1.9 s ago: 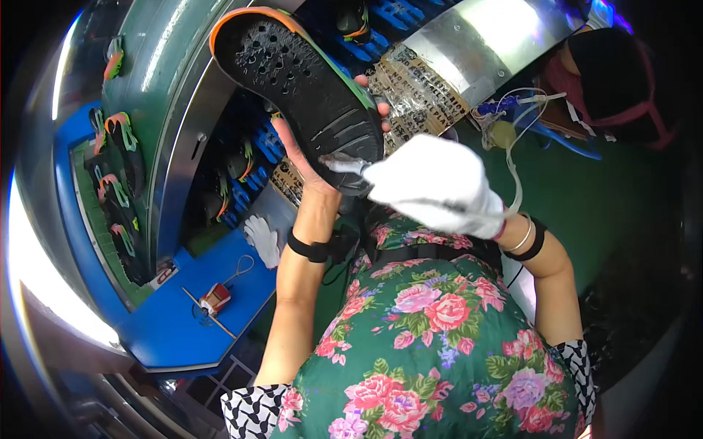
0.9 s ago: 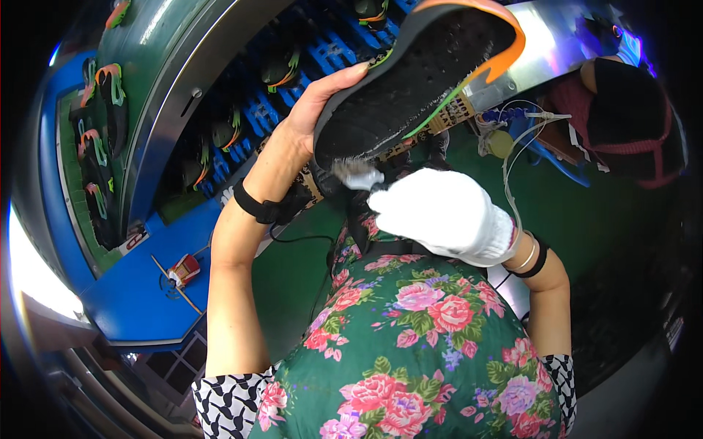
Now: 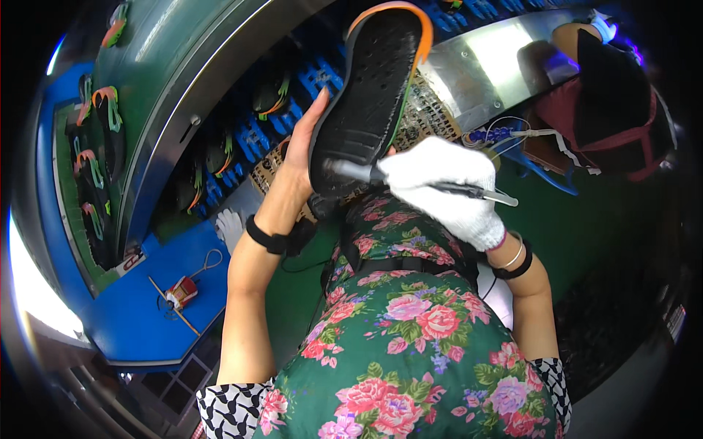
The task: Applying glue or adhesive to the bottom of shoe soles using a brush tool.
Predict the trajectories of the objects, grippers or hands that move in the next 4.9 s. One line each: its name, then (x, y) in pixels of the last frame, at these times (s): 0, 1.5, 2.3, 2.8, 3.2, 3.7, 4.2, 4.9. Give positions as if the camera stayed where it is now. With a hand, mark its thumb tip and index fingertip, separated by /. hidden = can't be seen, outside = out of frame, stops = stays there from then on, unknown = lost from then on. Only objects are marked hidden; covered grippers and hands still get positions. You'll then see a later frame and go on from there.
glue brush with feed tube: (373, 175) (476, 40) (542, 7) (437, 115) (434, 132) (431, 141) (430, 146) (428, 149)
black sole with orange-green trim: (368, 101) (411, 134) (327, 142) (149, 71) (148, 53) (157, 60) (151, 69) (146, 71)
left hand: (319, 90)/(374, 96) (380, 127)/(418, 132) (258, 150)/(368, 129) (117, 130)/(172, 65) (114, 127)/(132, 103) (143, 26)/(146, 17) (141, 39)/(145, 27) (134, 51)/(140, 33)
right hand: (398, 191)/(393, 180) (511, 86)/(502, 47) (551, 47)/(555, 21) (464, 126)/(461, 110) (453, 142)/(452, 126) (450, 154)/(451, 140) (450, 157)/(450, 144) (448, 159)/(448, 145)

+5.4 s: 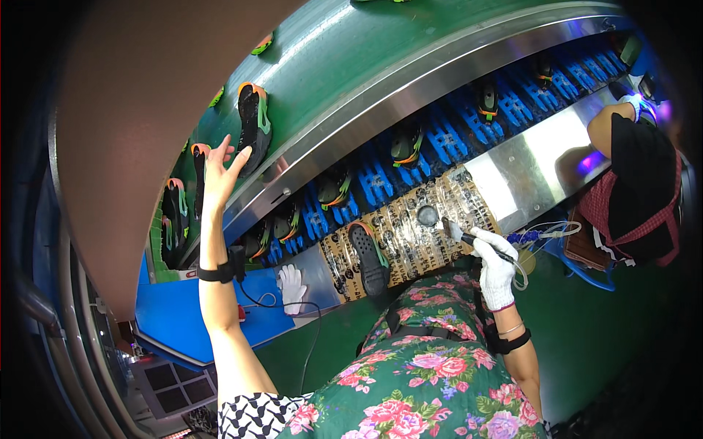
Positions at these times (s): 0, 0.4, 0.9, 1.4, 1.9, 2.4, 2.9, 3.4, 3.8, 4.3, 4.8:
glue brush with feed tube: (464, 236) (462, 237) (469, 236) (468, 237) (463, 237) (459, 238) (463, 235) (471, 236) (468, 230) (481, 226) (469, 217)
black sole with orange-green trim: (254, 127) (251, 131) (250, 132) (250, 132) (248, 134) (241, 135) (242, 117) stops
black sole with orange-green trim: hidden hidden hidden hidden hidden hidden hidden outside outside (375, 0) (312, 43)
left hand: (246, 149)/(228, 136) (241, 108)/(241, 102) (245, 95)/(241, 101) (246, 95)/(242, 100) (233, 106)/(233, 108) (254, 172)/(215, 141) (230, 115)/(205, 100) (232, 97)/(233, 67) (302, 75)/(282, 52) (391, 4)/outside (263, 60)/(280, 56)

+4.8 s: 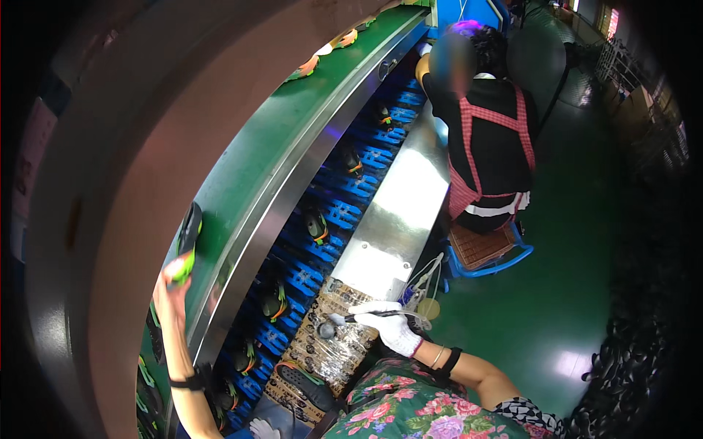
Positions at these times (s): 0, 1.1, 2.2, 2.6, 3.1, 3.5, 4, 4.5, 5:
glue brush with feed tube: (348, 318) (294, 332) (274, 345) (271, 355) (276, 365) (284, 374) (285, 364) (288, 367) (293, 360)
black sole with orange-green trim: (186, 244) (310, 337) (300, 354) (293, 357) (288, 352) (280, 356) (264, 349) (254, 344) (249, 342)
left hand: (160, 271)/(169, 263) (267, 346)/(290, 323) (272, 372)/(293, 341) (274, 373)/(292, 347) (268, 371)/(302, 343) (255, 369)/(301, 348) (243, 362)/(283, 340) (236, 360)/(274, 334) (232, 356)/(268, 330)
right hand: (361, 319)/(355, 311) (315, 337)/(311, 329) (307, 372)/(286, 366) (297, 376)/(278, 371) (301, 381)/(282, 378) (310, 382)/(295, 379) (309, 378)/(292, 376) (312, 377)/(297, 371) (316, 372)/(303, 367)

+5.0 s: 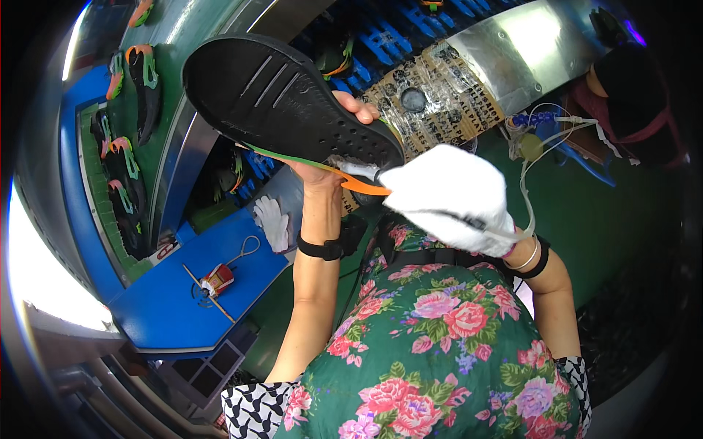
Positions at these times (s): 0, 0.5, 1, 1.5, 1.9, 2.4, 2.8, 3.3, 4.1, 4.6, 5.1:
glue brush with feed tube: (377, 175) (380, 186) (391, 178) (398, 173) (385, 189) (398, 183) (392, 185) (391, 190) (418, 194) (417, 177) (410, 236)
black sole with orange-green trim: (294, 114) (291, 110) (288, 104) (292, 94) (304, 88) (307, 86) (309, 86) (315, 83) (328, 85) (370, 96) (418, 106)
left hand: (256, 146)/(343, 101) (242, 146)/(339, 98) (239, 136)/(330, 90) (253, 132)/(350, 87) (255, 117)/(355, 80) (261, 121)/(361, 79) (261, 117)/(362, 78) (268, 109)/(369, 76) (276, 104)/(381, 84) (282, 91)/(401, 79) (323, 79)/(428, 89)
right hand: (408, 208)/(395, 197) (413, 217)/(400, 206) (415, 214)/(403, 204) (425, 212)/(409, 202) (410, 235)/(396, 224) (425, 230)/(409, 223) (422, 232)/(406, 224) (424, 237)/(406, 225) (453, 223)/(448, 214) (440, 216)/(422, 208) (447, 263)/(433, 257)

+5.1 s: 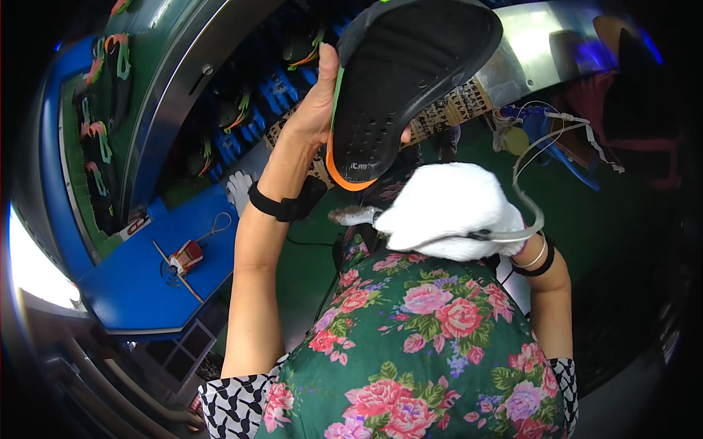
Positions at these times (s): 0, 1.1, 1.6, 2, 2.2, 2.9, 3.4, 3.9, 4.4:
glue brush with feed tube: (375, 216) (403, 100) (397, 115) (388, 106) (363, 63) (360, 75) (341, 129) (358, 123) (349, 201)
black sole with orange-green trim: (395, 82) (382, 101) (362, 103) (362, 92) (359, 94) (334, 80) (315, 55) (294, 63) (309, 66)
left hand: (297, 49)/(409, 66) (361, 90)/(395, 85) (305, 99)/(361, 85) (321, 100)/(406, 78) (317, 103)/(400, 82) (306, 91)/(381, 57) (273, 79)/(370, 32) (265, 73)/(345, 29) (253, 82)/(354, 34)
right hand: (414, 249)/(398, 240) (438, 125)/(431, 114) (426, 151)/(417, 133) (426, 158)/(406, 137) (412, 146)/(378, 115) (391, 147)/(369, 115) (379, 177)/(352, 162) (386, 185)/(369, 172) (389, 219)/(373, 208)

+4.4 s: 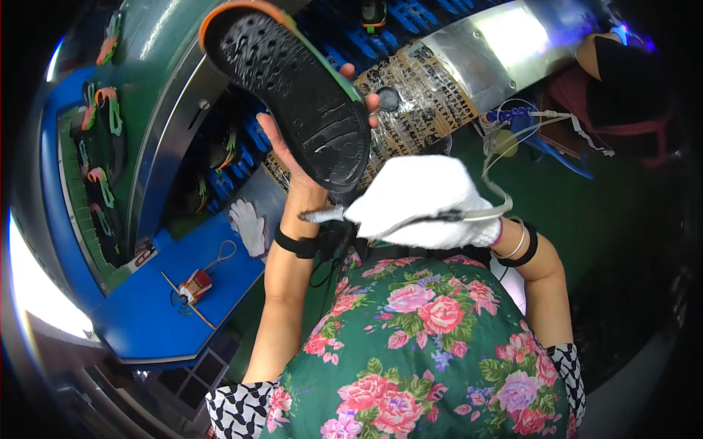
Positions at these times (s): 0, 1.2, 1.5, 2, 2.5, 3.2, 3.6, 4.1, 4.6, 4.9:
glue brush with feed tube: (343, 213) (351, 193) (379, 137) (352, 207) (441, 145) (400, 137) (436, 115) (479, 122) (435, 135) (419, 143)
black sole with orange-green trim: (297, 97) (371, 88) (368, 100) (335, 105) (244, 121) (126, 79) stops
black sole with orange-green trim: hidden hidden hidden hidden hidden hidden hidden hidden outside (218, 88)
left hand: (249, 114)/(334, 62) (310, 100)/(362, 90) (313, 98)/(367, 87) (292, 109)/(357, 92) (214, 150)/(258, 111) (133, 89)/(179, 43) unknown
right hand: (380, 226)/(364, 217) (388, 226)/(372, 221) (406, 146)/(399, 137) (397, 217)/(385, 206) (468, 150)/(471, 134) (422, 141)/(416, 126) (457, 123)/(453, 110) (492, 133)/(489, 123) (451, 144)/(448, 132) (441, 151)/(436, 136)

